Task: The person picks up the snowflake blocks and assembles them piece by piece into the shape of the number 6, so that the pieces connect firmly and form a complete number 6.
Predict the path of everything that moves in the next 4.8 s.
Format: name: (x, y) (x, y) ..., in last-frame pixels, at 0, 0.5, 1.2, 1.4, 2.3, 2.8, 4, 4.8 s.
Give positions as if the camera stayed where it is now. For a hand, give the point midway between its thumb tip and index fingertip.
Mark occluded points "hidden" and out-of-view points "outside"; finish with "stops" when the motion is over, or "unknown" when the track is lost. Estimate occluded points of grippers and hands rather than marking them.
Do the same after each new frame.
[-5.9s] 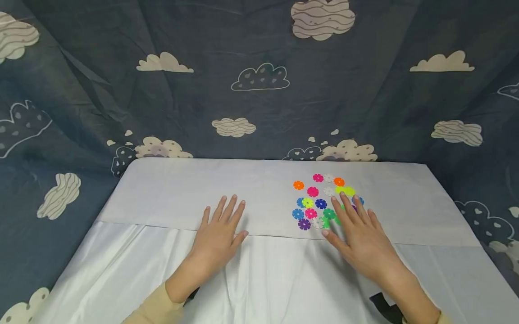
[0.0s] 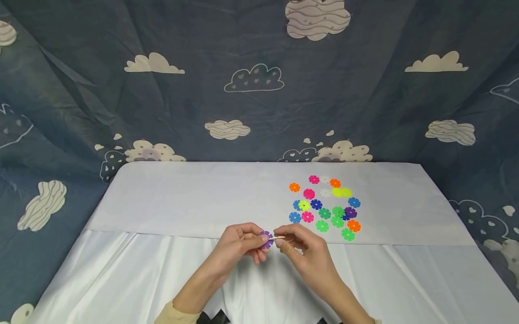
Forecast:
purple snowflake block: (266, 239) (260, 234) (258, 232) (257, 231) (255, 229) (255, 230) (266, 242) (266, 245)
white snowflake block: (277, 238) (271, 232) (269, 229) (268, 228) (265, 226) (266, 227) (275, 242) (276, 244)
green snowflake block: (322, 226) (322, 226) (322, 226) (322, 226) (321, 229) (319, 228) (289, 237) (287, 239)
left hand: (275, 238) (271, 233) (267, 230) (267, 229) (264, 228) (265, 228) (276, 241) (277, 241)
right hand: (282, 237) (300, 227) (328, 221) (327, 224) (326, 227) (325, 225) (296, 233) (293, 235)

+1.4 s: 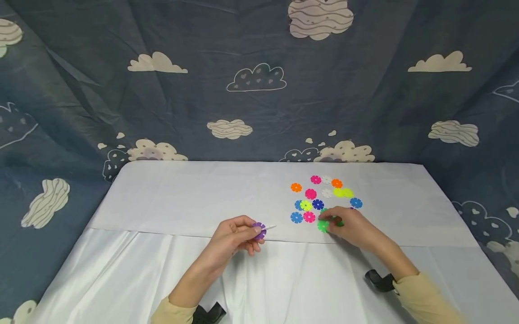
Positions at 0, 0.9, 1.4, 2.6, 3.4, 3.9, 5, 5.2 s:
purple snowflake block: (259, 230) (257, 228) (257, 229) (268, 242) (268, 245) (264, 258) (255, 261) (256, 260)
white snowflake block: (270, 228) (267, 226) (268, 226) (277, 242) (277, 243) (273, 252) (262, 253) (261, 250)
green snowflake block: (324, 226) (323, 229) (321, 227) (291, 236) (289, 238) (285, 241) (272, 242) (270, 238)
left hand: (269, 228) (266, 227) (266, 228) (277, 240) (278, 241) (285, 243) (276, 242) (274, 239)
right hand: (328, 224) (328, 227) (326, 225) (298, 233) (294, 235) (289, 239) (323, 225) (337, 225)

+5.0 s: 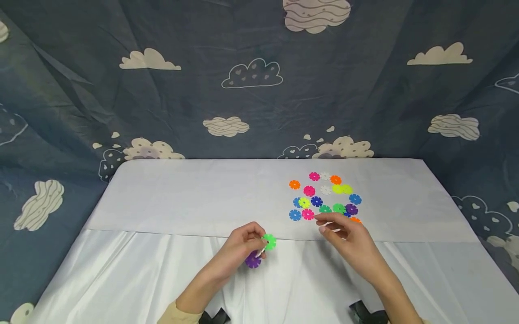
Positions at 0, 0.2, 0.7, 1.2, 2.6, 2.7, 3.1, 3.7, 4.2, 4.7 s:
purple snowflake block: (253, 260) (254, 259) (252, 252) (251, 252) (251, 251) (251, 251) (254, 252) (258, 259) (261, 265) (259, 269)
white snowflake block: (260, 252) (259, 249) (256, 243) (257, 241) (254, 240) (255, 240) (257, 240) (261, 247) (265, 254) (264, 258)
green snowflake block: (268, 242) (266, 238) (261, 232) (261, 230) (258, 228) (258, 229) (260, 228) (265, 234) (271, 241) (271, 246)
green snowflake block: (349, 232) (349, 232) (349, 232) (349, 232) (335, 231) (330, 232) (314, 234) (294, 233) (283, 237) (279, 243)
left hand: (274, 241) (272, 238) (266, 231) (267, 229) (267, 226) (267, 227) (268, 226) (274, 233) (279, 241) (280, 246)
right hand: (322, 223) (336, 222) (350, 229) (355, 229) (344, 229) (339, 229) (323, 231) (303, 231) (294, 238) (290, 242)

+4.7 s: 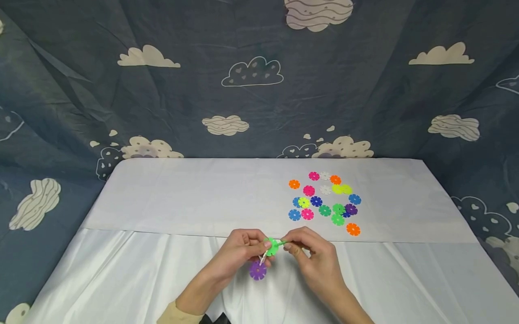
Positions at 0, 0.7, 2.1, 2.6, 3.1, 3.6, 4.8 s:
purple snowflake block: (258, 270) (256, 261) (252, 249) (251, 250) (251, 250) (251, 251) (251, 261)
white snowflake block: (264, 258) (260, 249) (251, 236) (252, 238) (250, 237) (252, 238) (256, 250)
green snowflake block: (271, 247) (265, 237) (251, 224) (251, 225) (251, 224) (253, 225) (261, 238)
green snowflake block: (279, 244) (274, 231) (258, 215) (259, 216) (259, 216) (262, 217) (272, 233)
orange snowflake block: (353, 229) (353, 229) (353, 229) (351, 227) (335, 215) (310, 215) (284, 227)
left hand: (279, 246) (273, 235) (259, 223) (260, 223) (260, 222) (262, 223) (269, 236)
right hand: (289, 242) (298, 231) (358, 227) (351, 227) (337, 214) (318, 212) (293, 224)

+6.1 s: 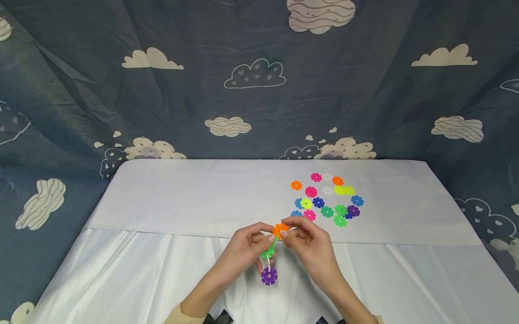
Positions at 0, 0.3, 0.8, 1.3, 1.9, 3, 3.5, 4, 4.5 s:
purple snowflake block: (268, 276) (268, 277) (264, 265) (268, 259) (269, 260) (269, 264) (270, 264) (270, 269) (271, 277)
white snowflake block: (268, 265) (266, 266) (259, 256) (260, 251) (261, 252) (261, 255) (263, 256) (263, 260) (265, 267)
green snowflake block: (267, 253) (261, 255) (253, 246) (252, 242) (252, 243) (253, 245) (254, 246) (254, 250) (257, 255)
green snowflake block: (273, 243) (266, 246) (257, 235) (253, 231) (253, 232) (255, 234) (255, 234) (256, 238) (260, 243)
orange snowflake block: (281, 230) (271, 232) (259, 222) (254, 219) (253, 220) (255, 222) (256, 222) (257, 226) (263, 232)
pink snowflake block: (309, 215) (309, 215) (309, 215) (309, 215) (309, 215) (311, 221) (304, 225) (291, 228) (285, 227)
left hand: (285, 235) (281, 236) (268, 226) (262, 223) (262, 223) (263, 224) (264, 225) (266, 227) (271, 232)
right hand: (289, 228) (287, 229) (316, 213) (319, 214) (316, 216) (317, 220) (312, 225) (299, 225) (295, 226)

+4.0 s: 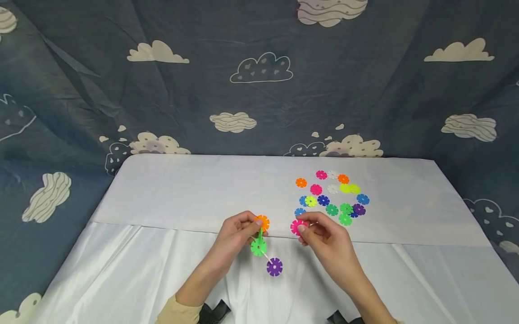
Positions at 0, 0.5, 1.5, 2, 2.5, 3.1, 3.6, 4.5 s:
purple snowflake block: (274, 266) (275, 275) (268, 289) (264, 289) (271, 273) (273, 265) (274, 261) (274, 266)
white snowflake block: (267, 257) (269, 264) (263, 275) (260, 276) (265, 263) (266, 257) (266, 253) (267, 258)
green snowflake block: (259, 248) (261, 252) (258, 261) (257, 260) (258, 253) (257, 247) stops
green snowflake block: (260, 236) (264, 241) (264, 248) (262, 249) (261, 240) (259, 236) stops
orange snowflake block: (262, 223) (267, 229) (271, 237) (271, 239) (265, 229) (259, 223) stops
pink snowflake block: (298, 227) (292, 226) (282, 235) (278, 236) (275, 222) (270, 217) (267, 213) (270, 216)
left hand: (270, 225) (275, 230) (279, 239) (278, 239) (275, 230) (270, 224) stops
right hand: (304, 223) (300, 224) (290, 234) (286, 234) (296, 226) (313, 214) (307, 213) (304, 215)

